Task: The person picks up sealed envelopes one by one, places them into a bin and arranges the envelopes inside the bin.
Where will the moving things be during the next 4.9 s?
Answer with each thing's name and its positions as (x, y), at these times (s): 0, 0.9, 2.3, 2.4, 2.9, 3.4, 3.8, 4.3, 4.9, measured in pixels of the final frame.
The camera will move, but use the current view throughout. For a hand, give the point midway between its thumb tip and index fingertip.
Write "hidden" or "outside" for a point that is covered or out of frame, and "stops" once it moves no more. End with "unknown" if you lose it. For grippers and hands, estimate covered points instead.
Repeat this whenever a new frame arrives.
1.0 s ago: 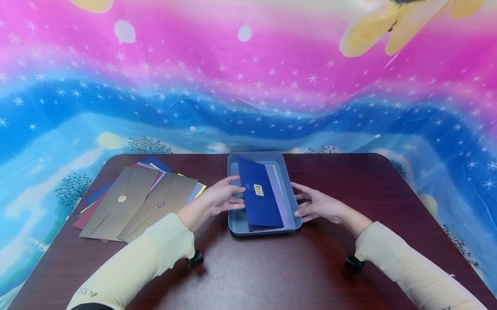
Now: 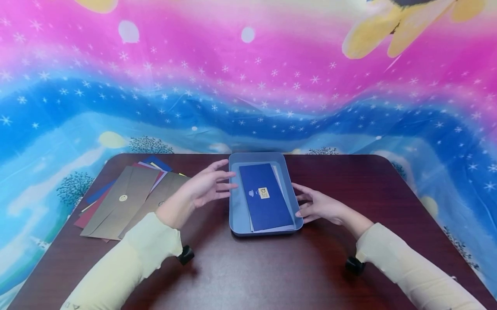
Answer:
bronze envelope: (158, 198) (158, 198) (158, 198) (158, 198) (158, 198) (158, 198) (167, 210) stops
left hand: (231, 167) (206, 155) (161, 183) (161, 190) (161, 200) stops

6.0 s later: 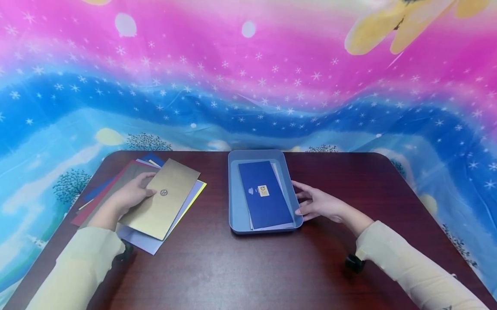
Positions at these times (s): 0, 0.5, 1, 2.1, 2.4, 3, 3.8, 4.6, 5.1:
bronze envelope: (162, 198) (166, 195) (172, 189) (200, 179) (208, 181) (224, 180) (242, 181) (256, 186) (255, 190)
left hand: (155, 182) (154, 182) (159, 178) (185, 171) (194, 171) (209, 171) (225, 173) (240, 178) (240, 178)

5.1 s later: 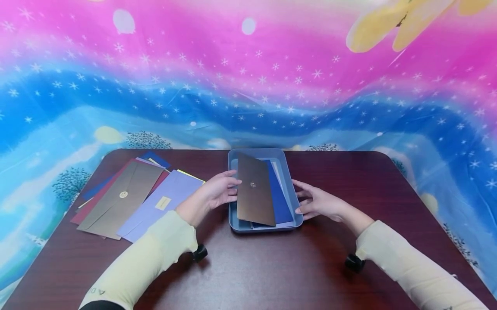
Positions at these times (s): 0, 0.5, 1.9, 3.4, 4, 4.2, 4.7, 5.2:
bronze envelope: (256, 189) (265, 193) stops
left hand: (240, 177) (238, 176) (204, 153) unknown

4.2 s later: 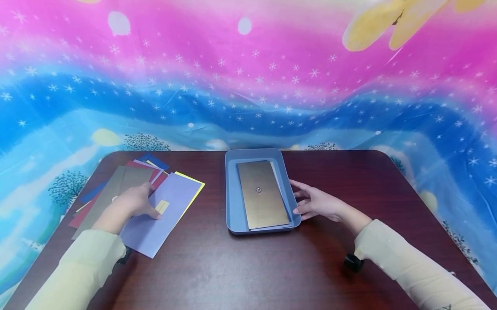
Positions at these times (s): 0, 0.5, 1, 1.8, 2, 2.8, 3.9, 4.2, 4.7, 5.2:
lavender envelope: (161, 213) (158, 207) (160, 198) (164, 191) (170, 190) (191, 185) (222, 191) (228, 188) (237, 185) (243, 187)
left hand: (156, 205) (152, 197) (152, 185) (153, 176) (158, 175) (177, 177) (207, 182) (212, 180) (220, 178) (227, 180)

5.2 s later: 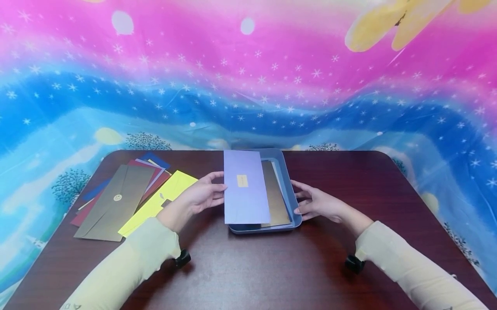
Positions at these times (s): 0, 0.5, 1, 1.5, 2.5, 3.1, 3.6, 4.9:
lavender envelope: (245, 187) (248, 189) (253, 190) (254, 192) (258, 195) stops
left hand: (228, 179) (232, 181) (237, 181) (239, 183) (235, 177) (225, 154) (201, 164) (161, 200)

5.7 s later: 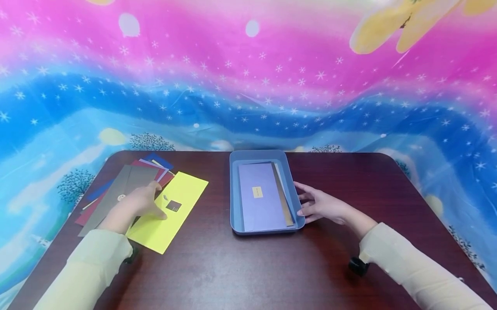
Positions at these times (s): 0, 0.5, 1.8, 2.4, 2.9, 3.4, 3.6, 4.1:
yellow envelope: (171, 211) (174, 213) (183, 201) (187, 193) (195, 186) (203, 186) (207, 186) (221, 188)
left hand: (163, 204) (166, 207) (174, 187) (175, 180) (180, 175) (190, 179) (195, 181) (207, 182)

